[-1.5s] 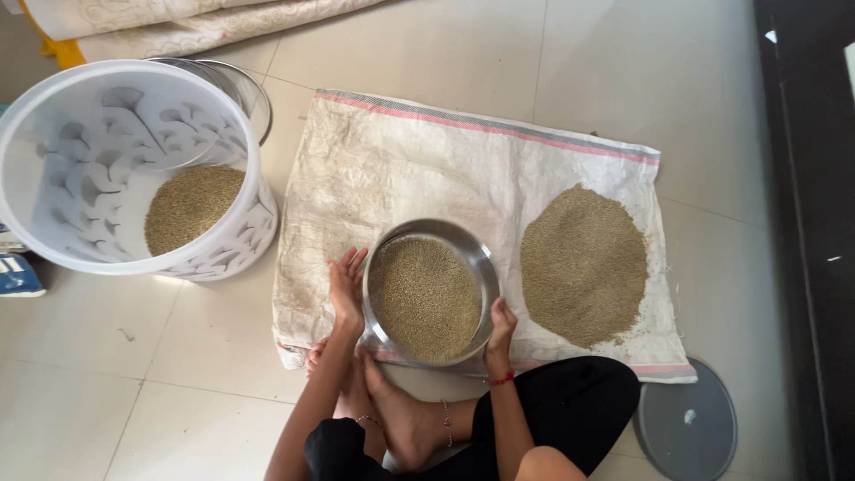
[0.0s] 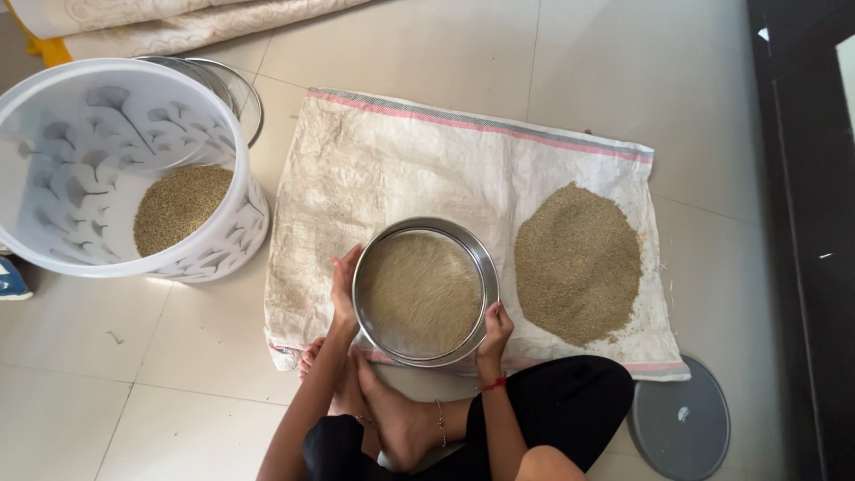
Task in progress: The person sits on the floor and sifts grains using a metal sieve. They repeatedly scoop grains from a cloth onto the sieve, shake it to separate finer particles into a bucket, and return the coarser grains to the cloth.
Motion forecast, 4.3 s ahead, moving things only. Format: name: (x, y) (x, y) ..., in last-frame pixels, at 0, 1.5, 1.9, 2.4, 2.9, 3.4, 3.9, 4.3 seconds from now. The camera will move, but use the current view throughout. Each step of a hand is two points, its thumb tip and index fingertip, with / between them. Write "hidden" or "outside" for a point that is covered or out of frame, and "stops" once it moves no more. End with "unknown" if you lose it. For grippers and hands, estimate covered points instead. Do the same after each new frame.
round metal sieve: (425, 291) (444, 274) (431, 289) (424, 267) (433, 284) (448, 287) (462, 282) (452, 283)
left hand: (331, 257)/(361, 242) (344, 259)/(364, 245) (377, 271)/(374, 255) (375, 268)/(355, 247) (342, 266)/(360, 238) (316, 266)/(328, 241) (319, 263)/(344, 242) (364, 266)/(385, 250)
right hand: (493, 306)/(487, 314) (506, 302)/(495, 310) (507, 291)/(494, 294) (470, 300)/(474, 291) (501, 302)/(490, 306) (520, 302)/(512, 311) (530, 300)/(518, 305) (521, 296)/(498, 289)

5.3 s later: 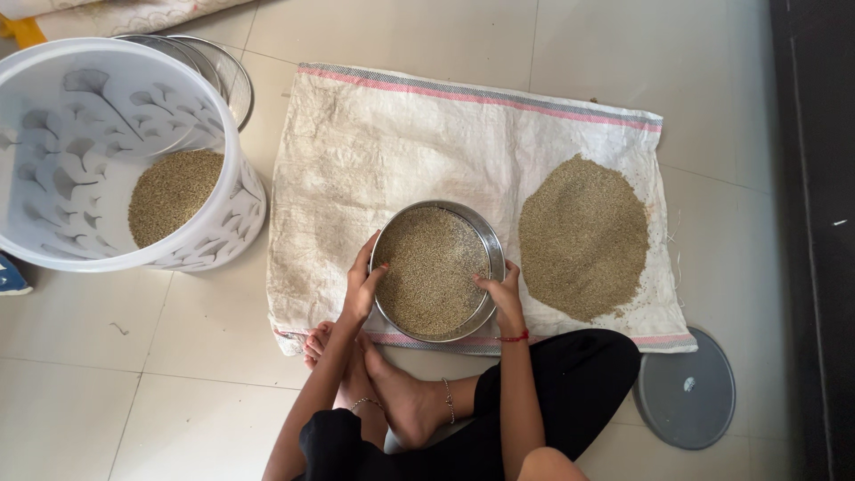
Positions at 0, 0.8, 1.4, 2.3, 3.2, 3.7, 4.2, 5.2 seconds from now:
round metal sieve: (437, 271) (434, 273) (432, 273) (435, 274) (479, 233) (437, 269) (464, 257) (447, 263)
left hand: (384, 268)/(378, 233) (387, 266)/(376, 235) (390, 267)/(374, 236) (376, 255)/(373, 241) (364, 249)/(388, 244) (332, 243)/(362, 235) stops
right hand: (474, 278)/(502, 262) (475, 284)/(501, 265) (475, 279)/(501, 263) (476, 282)/(498, 261) (522, 274)/(515, 271) (505, 282)/(499, 278) (516, 285)/(508, 281) (506, 285)/(504, 277)

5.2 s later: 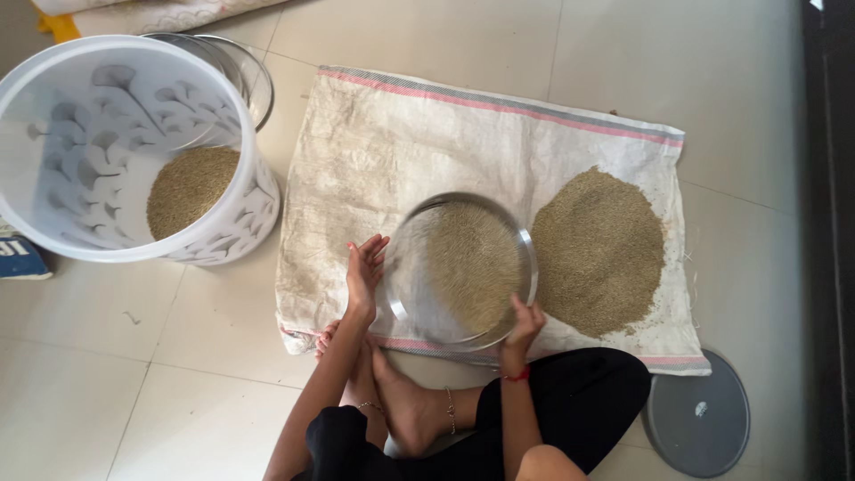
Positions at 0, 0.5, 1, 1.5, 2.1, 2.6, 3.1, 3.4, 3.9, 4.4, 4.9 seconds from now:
round metal sieve: (461, 271) (450, 268) (446, 262) (458, 268) (513, 265) (515, 258) (502, 259) (471, 265) (447, 274) (446, 263) (178, 33)
left hand: (348, 244)/(379, 237) (357, 245)/(386, 237) (342, 246)/(373, 236) (331, 245)/(369, 238) (342, 241)/(380, 235) (350, 241)/(385, 237) (347, 242)/(383, 236) (347, 243)/(378, 234) (374, 243)/(388, 230) (387, 237)/(387, 218) outside
right hand: (519, 297)/(518, 289) (514, 292)/(506, 289) (511, 283)/(508, 284) (528, 293)/(522, 297) (561, 299)/(555, 296) (558, 299)/(550, 293) (541, 302)/(535, 294) (522, 298)/(520, 288) (510, 293)/(508, 282) (517, 267)/(511, 261) outside

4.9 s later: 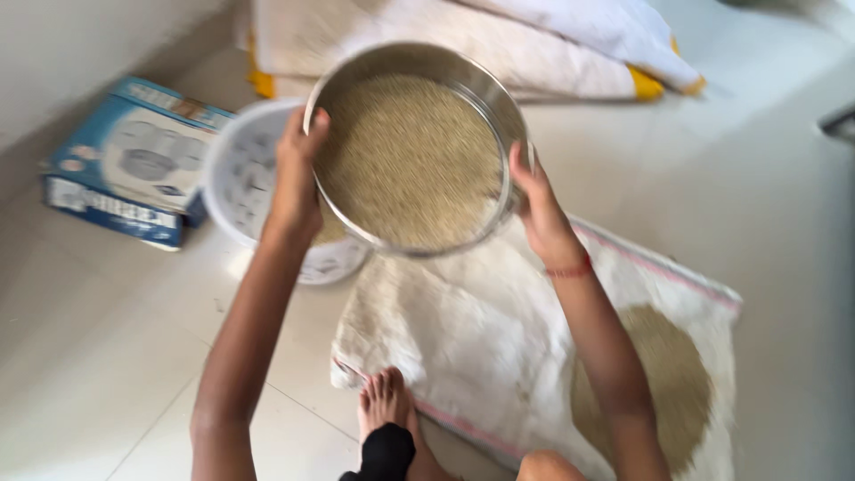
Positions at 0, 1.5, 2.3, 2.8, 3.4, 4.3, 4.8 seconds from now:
round metal sieve: (417, 147) (267, 158) (264, 156) (470, 142) (506, 330) (517, 317) (517, 317)
left hand: (323, 120)/(329, 102) (186, 162)/(183, 178) (193, 161)/(174, 195) (412, 153)/(411, 73) (476, 284)/(460, 269) (671, 335)/(672, 316) (686, 336)/(672, 349)
right hand: (523, 151)/(506, 135) (340, 169)/(343, 121) (337, 168)/(349, 123) (533, 188)/(541, 158) (563, 333)/(557, 347) (740, 356)/(725, 342) (703, 366)/(683, 357)

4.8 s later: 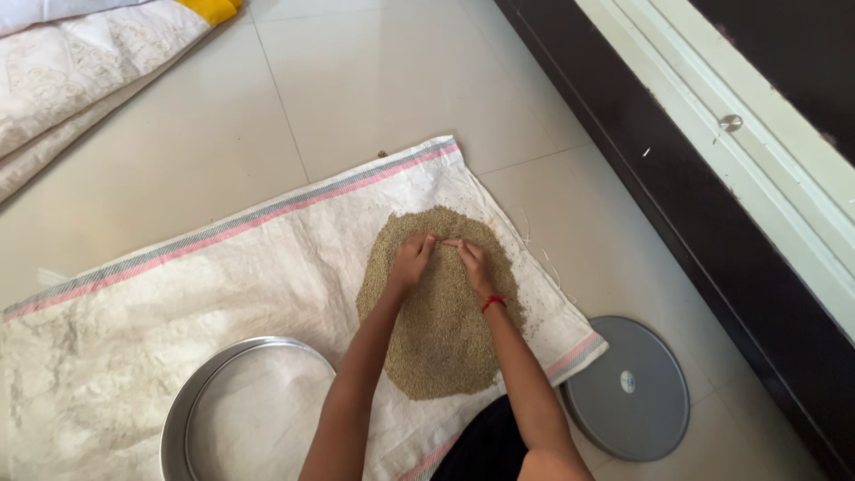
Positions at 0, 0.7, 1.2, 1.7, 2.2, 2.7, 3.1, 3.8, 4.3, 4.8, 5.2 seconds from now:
handful of grains: hidden hidden hidden (430, 300) (433, 299) (437, 301) (413, 313) (283, 403) (278, 401) (276, 393) (265, 385)
left hand: (428, 233)/(433, 247) (389, 286)/(394, 273) (374, 298)/(376, 280) (405, 276)/(421, 264) (404, 277)/(428, 266) (407, 277)/(431, 266) (374, 293)/(399, 277) (240, 417)/(245, 382) (237, 420)/(242, 383) (231, 419)/(232, 386) (242, 412)/(242, 383)
right hand: (461, 241)/(446, 244) (499, 287)/(485, 280) (492, 302)/(482, 287) (460, 287)/(441, 273) (466, 284)/(448, 268) (470, 285)/(454, 268) (446, 285)/(427, 273) (296, 360)/(266, 362) (296, 363)/(269, 360) (301, 357)/(276, 356) (298, 355)/(274, 353)

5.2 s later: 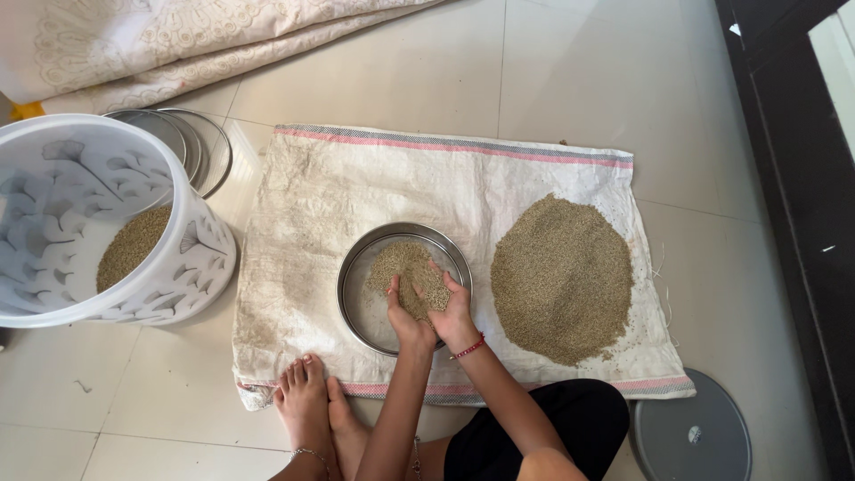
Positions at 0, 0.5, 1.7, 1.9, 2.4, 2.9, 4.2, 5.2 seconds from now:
handful of grains: (414, 281) (405, 274) (397, 266) stops
left hand: (392, 290)/(397, 271) (393, 296)/(400, 278) (385, 283)/(392, 265) (385, 285)/(391, 268) (383, 287)/(391, 269) (378, 292)/(390, 272) (348, 282)/(377, 261) (404, 311)/(381, 297)
right hand: (447, 272)/(430, 262) (448, 271)/(430, 263) (461, 275)/(422, 286) (462, 274)/(422, 287) (463, 272)/(423, 281) (464, 268)/(423, 262) (397, 297)/(384, 262) (460, 363)/(462, 361)

